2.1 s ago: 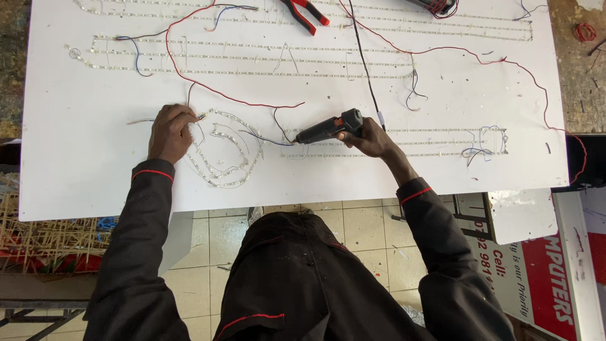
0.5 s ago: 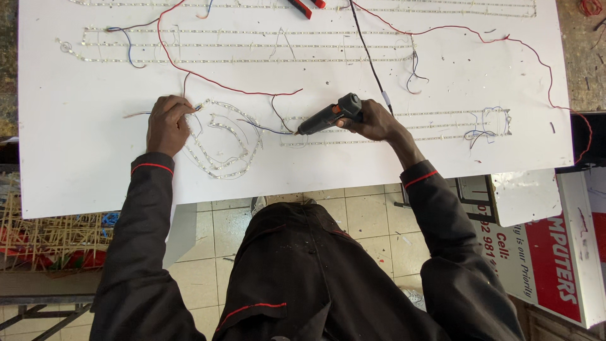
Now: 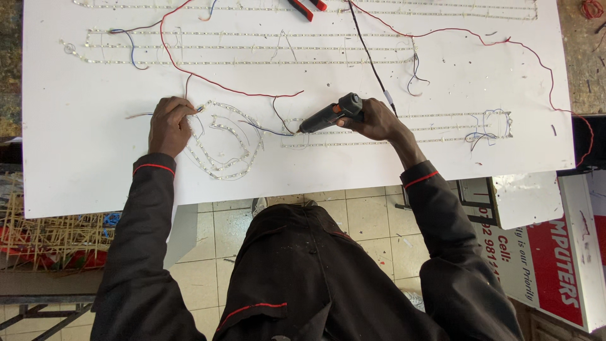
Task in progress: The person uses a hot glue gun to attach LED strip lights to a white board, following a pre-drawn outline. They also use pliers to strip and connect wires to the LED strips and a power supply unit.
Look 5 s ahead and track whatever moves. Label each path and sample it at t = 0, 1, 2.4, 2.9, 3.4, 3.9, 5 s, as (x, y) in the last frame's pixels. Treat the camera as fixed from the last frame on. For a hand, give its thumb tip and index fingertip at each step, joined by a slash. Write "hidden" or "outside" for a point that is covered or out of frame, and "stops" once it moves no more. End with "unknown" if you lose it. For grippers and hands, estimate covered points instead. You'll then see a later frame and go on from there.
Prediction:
black hot glue gun: (338, 111) (324, 90) stops
right hand: (338, 123)/(347, 122) (330, 113)/(334, 75) (271, 157)/(283, 130) (273, 155)/(284, 131) (282, 146)/(285, 131) (293, 138)/(288, 132) (290, 138)/(288, 136)

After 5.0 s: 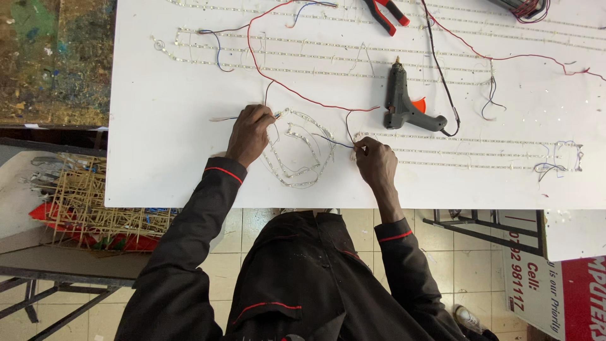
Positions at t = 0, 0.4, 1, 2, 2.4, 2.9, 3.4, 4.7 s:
left hand: (266, 121)/(275, 122) (269, 126)/(275, 123) (264, 127)/(274, 122) (263, 126)/(275, 121) (264, 126)/(275, 121) (229, 62)/(211, 40) (231, 49)/(209, 32) (229, 51)/(213, 34)
right hand: (358, 151)/(356, 149) (358, 151)/(355, 149) (358, 151)/(356, 149) (359, 150)/(356, 148) (354, 157)/(353, 148) (353, 159)/(355, 144) stops

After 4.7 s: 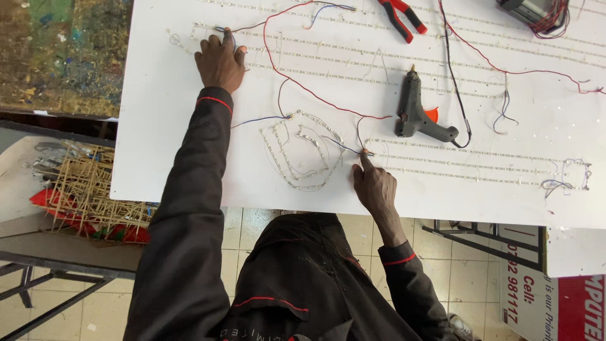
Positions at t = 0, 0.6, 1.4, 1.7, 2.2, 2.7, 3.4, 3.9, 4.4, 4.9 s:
left hand: (241, 48)/(227, 30) (241, 49)/(223, 26) (241, 48)/(226, 28) (245, 57)/(241, 39) (274, 123)/(282, 121) stops

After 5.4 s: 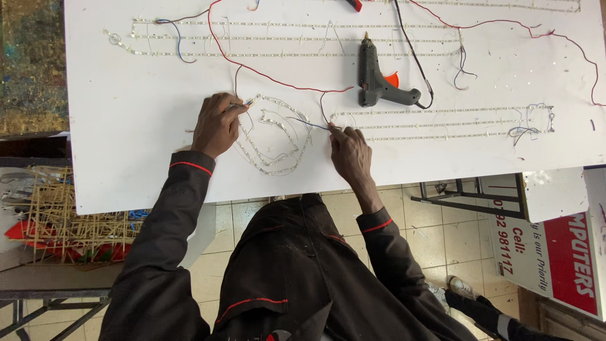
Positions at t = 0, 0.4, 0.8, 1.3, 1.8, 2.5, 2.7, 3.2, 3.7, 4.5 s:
red and black pliers: (356, 4) (356, 4) (356, 4) (356, 4) (356, 4) (356, 4) (356, 4) outside (336, 142) (324, 152)
right hand: (332, 138)/(329, 128) (336, 128)/(334, 124) (335, 130)/(331, 117) (328, 133)/(322, 125) (315, 154)/(317, 129) (323, 84)/(327, 59) (320, 16)/outside outside (331, 148)/(342, 134) (315, 153)/(330, 138)

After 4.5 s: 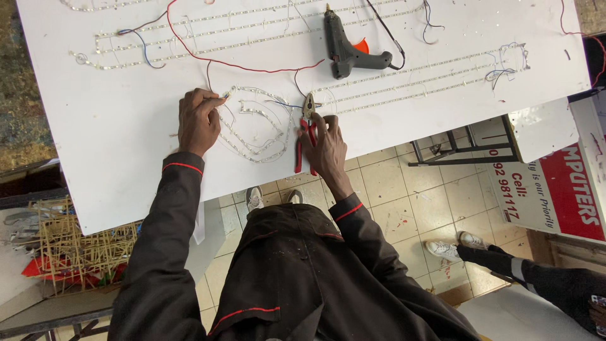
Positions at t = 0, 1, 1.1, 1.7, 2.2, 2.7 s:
left hand: (212, 108)/(225, 103) (212, 107)/(225, 101) (212, 107)/(226, 103) (210, 108)/(221, 106) (146, 65)/(139, 46) (153, 52)/(133, 31)
right hand: (299, 132)/(311, 114) (303, 122)/(314, 105) (313, 118)/(319, 101) (233, 116)/(220, 104) (232, 114)/(220, 101) (232, 116)/(218, 99)

